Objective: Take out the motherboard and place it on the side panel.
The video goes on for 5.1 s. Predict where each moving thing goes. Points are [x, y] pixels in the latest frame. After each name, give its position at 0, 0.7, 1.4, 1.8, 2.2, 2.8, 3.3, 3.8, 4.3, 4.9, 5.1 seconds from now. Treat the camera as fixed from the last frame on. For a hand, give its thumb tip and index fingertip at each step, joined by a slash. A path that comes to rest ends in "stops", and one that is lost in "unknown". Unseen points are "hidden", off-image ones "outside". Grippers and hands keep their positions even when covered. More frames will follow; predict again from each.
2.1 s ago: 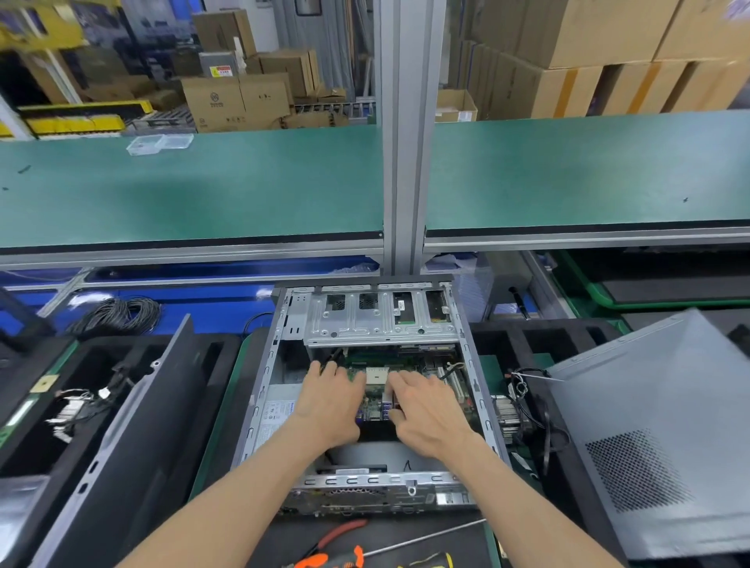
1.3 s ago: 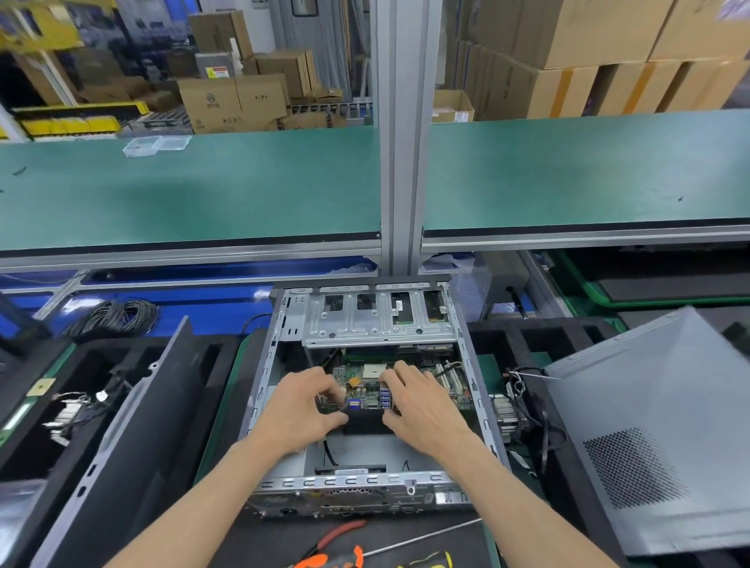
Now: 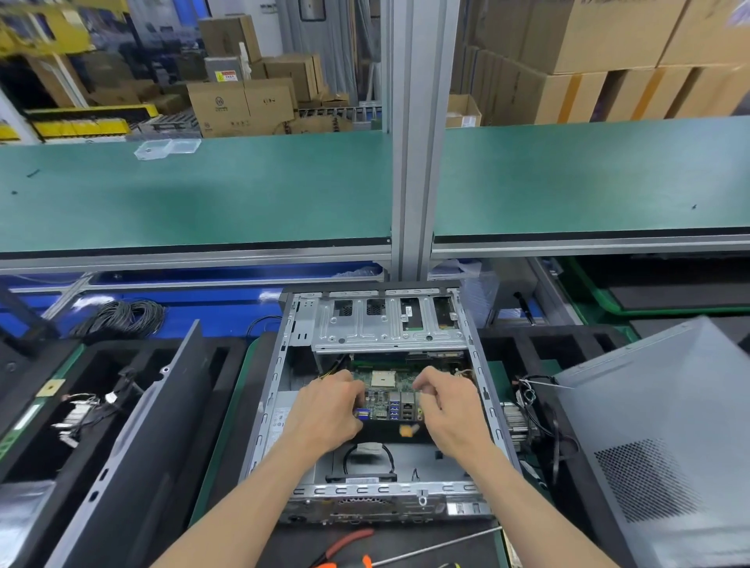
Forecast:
green motherboard: [389, 392] [391, 390] [390, 389] [395, 384] [400, 384] [401, 376] [401, 382] [395, 385] [375, 399] [377, 371] [377, 361]
left hand: [354, 418]/[358, 405] [353, 416]/[361, 393] [345, 406]/[366, 380] [365, 396]/[368, 380] [337, 412]/[349, 401] [330, 412]/[344, 397] [328, 417]/[344, 402] [324, 416]/[338, 404] [316, 423]/[329, 405] [358, 383]/[346, 361] [370, 366]/[355, 296]
right hand: [426, 389]/[414, 392] [432, 406]/[423, 381] [434, 434]/[421, 393] [420, 420]/[418, 381] [454, 411]/[442, 384] [466, 397]/[444, 373] [468, 403]/[444, 371] [441, 413]/[438, 392] [390, 417]/[399, 382] [397, 389]/[411, 361] [402, 379]/[424, 359]

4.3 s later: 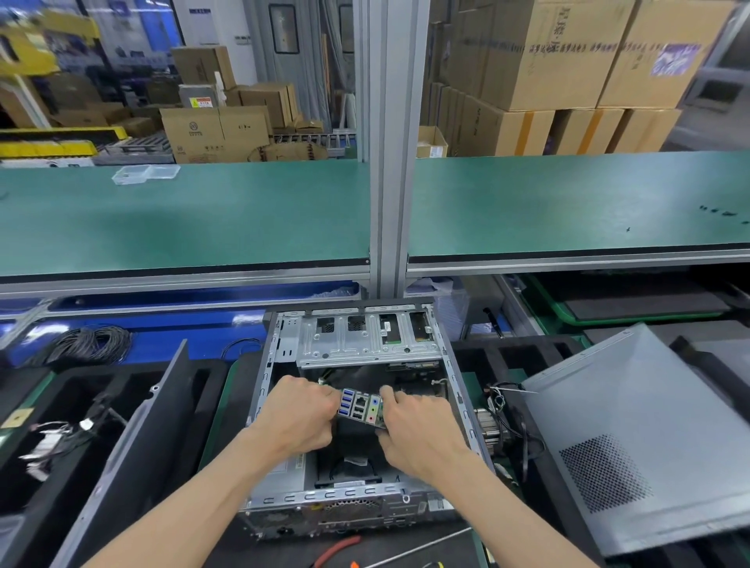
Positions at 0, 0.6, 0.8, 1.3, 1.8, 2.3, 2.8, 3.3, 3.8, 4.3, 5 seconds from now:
green motherboard: [360, 406] [361, 378] [361, 368] [388, 346] [399, 306] [387, 312] [480, 315] [606, 355] [652, 423] [610, 466] [608, 467]
left hand: [304, 433]/[317, 413] [344, 392]/[332, 372] [355, 374]/[340, 311] [369, 343]/[357, 316] [379, 308]/[369, 288] [375, 316]/[395, 313] [456, 398]/[494, 351] [558, 385]/[573, 361] [597, 457]/[623, 431] [577, 496]/[595, 476] [566, 493]/[593, 478]
right hand: [374, 423]/[381, 390] [380, 395]/[391, 369] [385, 385]/[403, 366] [416, 354]/[433, 331] [463, 312]/[476, 279] [453, 274]/[417, 290] [524, 305]/[530, 297] [665, 343]/[674, 347] [701, 406]/[708, 407] [647, 436]/[649, 404] [653, 433]/[667, 418]

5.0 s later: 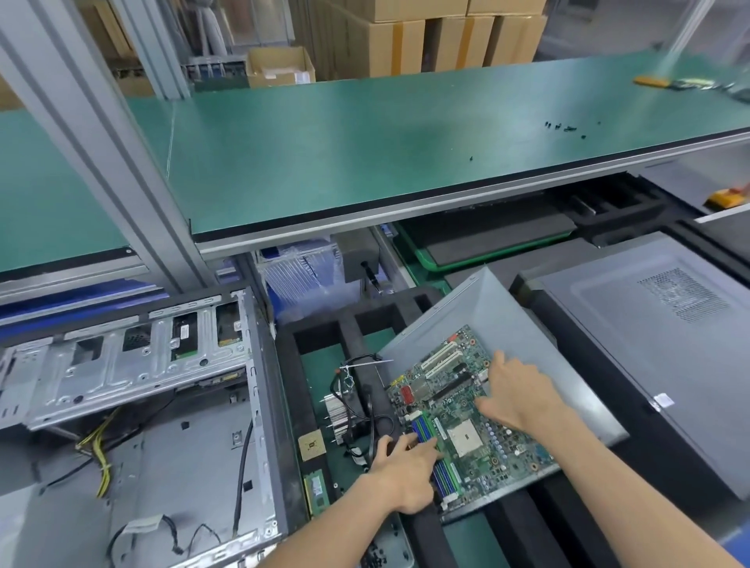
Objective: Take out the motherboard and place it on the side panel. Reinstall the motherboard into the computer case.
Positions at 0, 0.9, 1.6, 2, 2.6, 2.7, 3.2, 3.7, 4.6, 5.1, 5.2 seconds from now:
long orange-handled screwdriver: [315, 524] [315, 524] [315, 524] [315, 524] [315, 524] [315, 524] [315, 524] [315, 524] outside outside outside
left hand: [405, 480]/[440, 447] [401, 414]/[414, 397] [151, 472]/[172, 463] [178, 529]/[175, 532] [138, 494]/[152, 496] [131, 506]/[144, 509] outside outside outside outside outside
right hand: [487, 393]/[500, 373] [423, 372]/[429, 362] [189, 461]/[173, 443] [182, 508]/[215, 492] [150, 495]/[170, 493] [136, 513]/[158, 506] outside outside outside outside outside

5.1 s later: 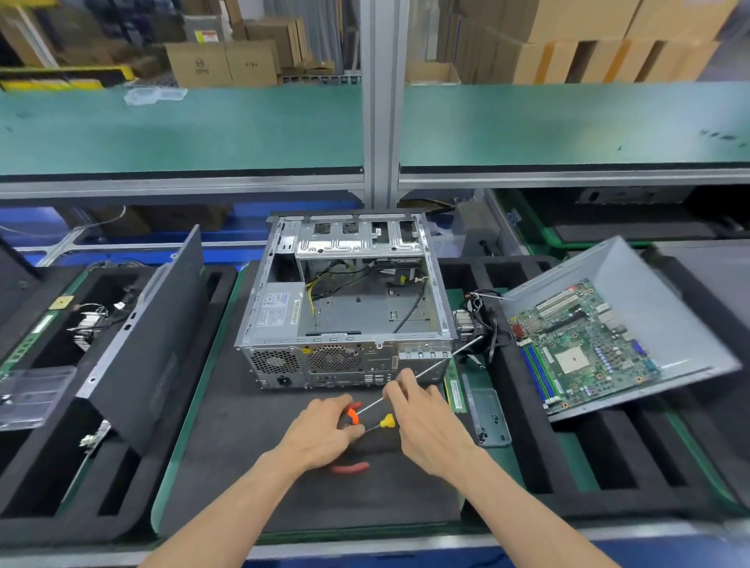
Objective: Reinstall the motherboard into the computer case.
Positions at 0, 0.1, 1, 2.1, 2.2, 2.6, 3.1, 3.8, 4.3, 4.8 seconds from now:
long orange-handled screwdriver: [355, 416] [365, 415] [496, 379] [658, 332] [683, 335] outside outside outside outside outside
red-handled pliers: [340, 457] [349, 457] [464, 425] [612, 375] [635, 378] outside outside outside outside outside
small yellow-handled screwdriver: [389, 422] [395, 416] [524, 381] [690, 341] [714, 344] outside outside outside outside outside
left hand: [361, 426]/[349, 424] [371, 429]/[358, 426] [517, 394]/[484, 384] [678, 346]/[648, 330] [708, 349]/[674, 334] outside outside outside outside outside
right hand: [412, 416]/[390, 394] [420, 415]/[398, 394] [543, 379]/[534, 366] [714, 343]/[703, 327] [741, 345]/[729, 328] outside outside outside outside outside

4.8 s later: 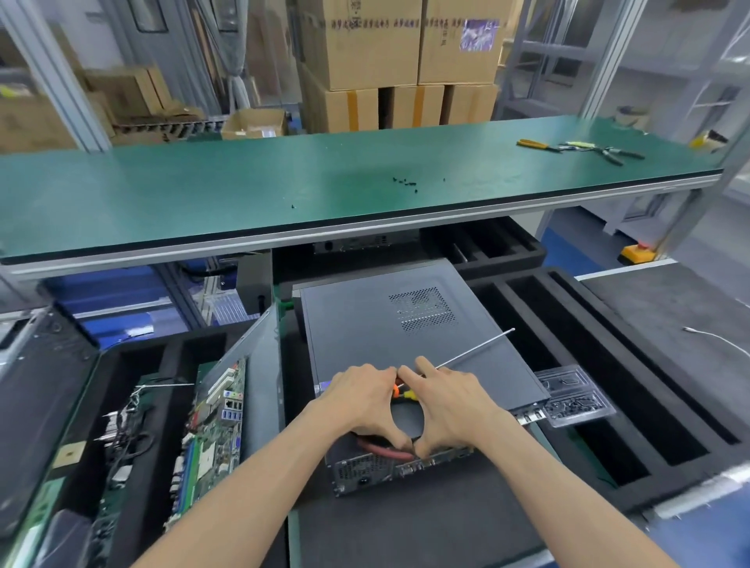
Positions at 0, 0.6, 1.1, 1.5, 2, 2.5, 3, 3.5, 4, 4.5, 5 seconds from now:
long orange-handled screwdriver: [397, 390] [402, 339] [332, 322] [340, 316] [463, 368] [524, 470] [510, 472] [524, 461] [547, 467] [547, 468] [513, 457]
red-handled pliers: [381, 447] [382, 412] [355, 402] [359, 398] [413, 440] [450, 528] [446, 526] [453, 521] [455, 507] [400, 473] [400, 473]
small yellow-handled screwdriver: [410, 395] [406, 377] [406, 378] [407, 377] [448, 399] [471, 492] [463, 479] [467, 475] [469, 467] [468, 465] [453, 467]
left hand: [411, 447]/[387, 392] [412, 423]/[387, 375] [406, 422]/[383, 376] [409, 422]/[384, 373] [431, 410]/[404, 390] [439, 484]/[424, 462] [432, 495]/[419, 472] [424, 507]/[416, 482] [430, 513]/[403, 482] [427, 480]/[422, 472] [418, 486]/[417, 459]
right hand: [419, 451]/[410, 382] [412, 428]/[406, 364] [409, 426]/[407, 362] [412, 428]/[407, 363] [441, 406]/[441, 380] [479, 495]/[461, 464] [471, 476]/[445, 449] [477, 474]/[451, 453] [484, 466]/[470, 457] [475, 465]/[466, 456] [456, 468]/[446, 457]

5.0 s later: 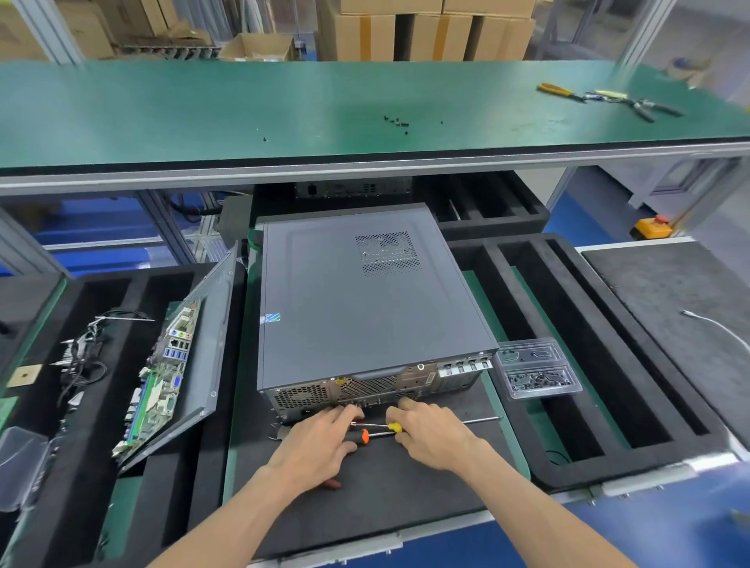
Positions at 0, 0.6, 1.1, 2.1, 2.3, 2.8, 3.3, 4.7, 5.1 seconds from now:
long orange-handled screwdriver: [364, 437] [299, 407] [299, 407] [299, 407] [299, 407] [299, 407] [299, 407] hidden hidden
small yellow-handled screwdriver: [396, 427] [392, 425] [397, 416] [428, 423] [440, 427] [478, 419] [493, 404] [507, 400] [504, 398]
left hand: [356, 442]/[360, 415] [353, 427]/[357, 415] [369, 417]/[375, 414] [404, 393]/[419, 387] [422, 390]/[436, 384] [469, 385]/[480, 375] [485, 376]/[489, 363] [488, 364]/[494, 362] [487, 364]/[493, 362]
right hand: [398, 429]/[392, 417] [392, 425]/[390, 419] [406, 416]/[395, 409] [427, 427]/[429, 432] [435, 426]/[437, 435] [476, 416]/[470, 419] [493, 402]/[485, 406] [500, 398]/[495, 410] [501, 400]/[500, 418]

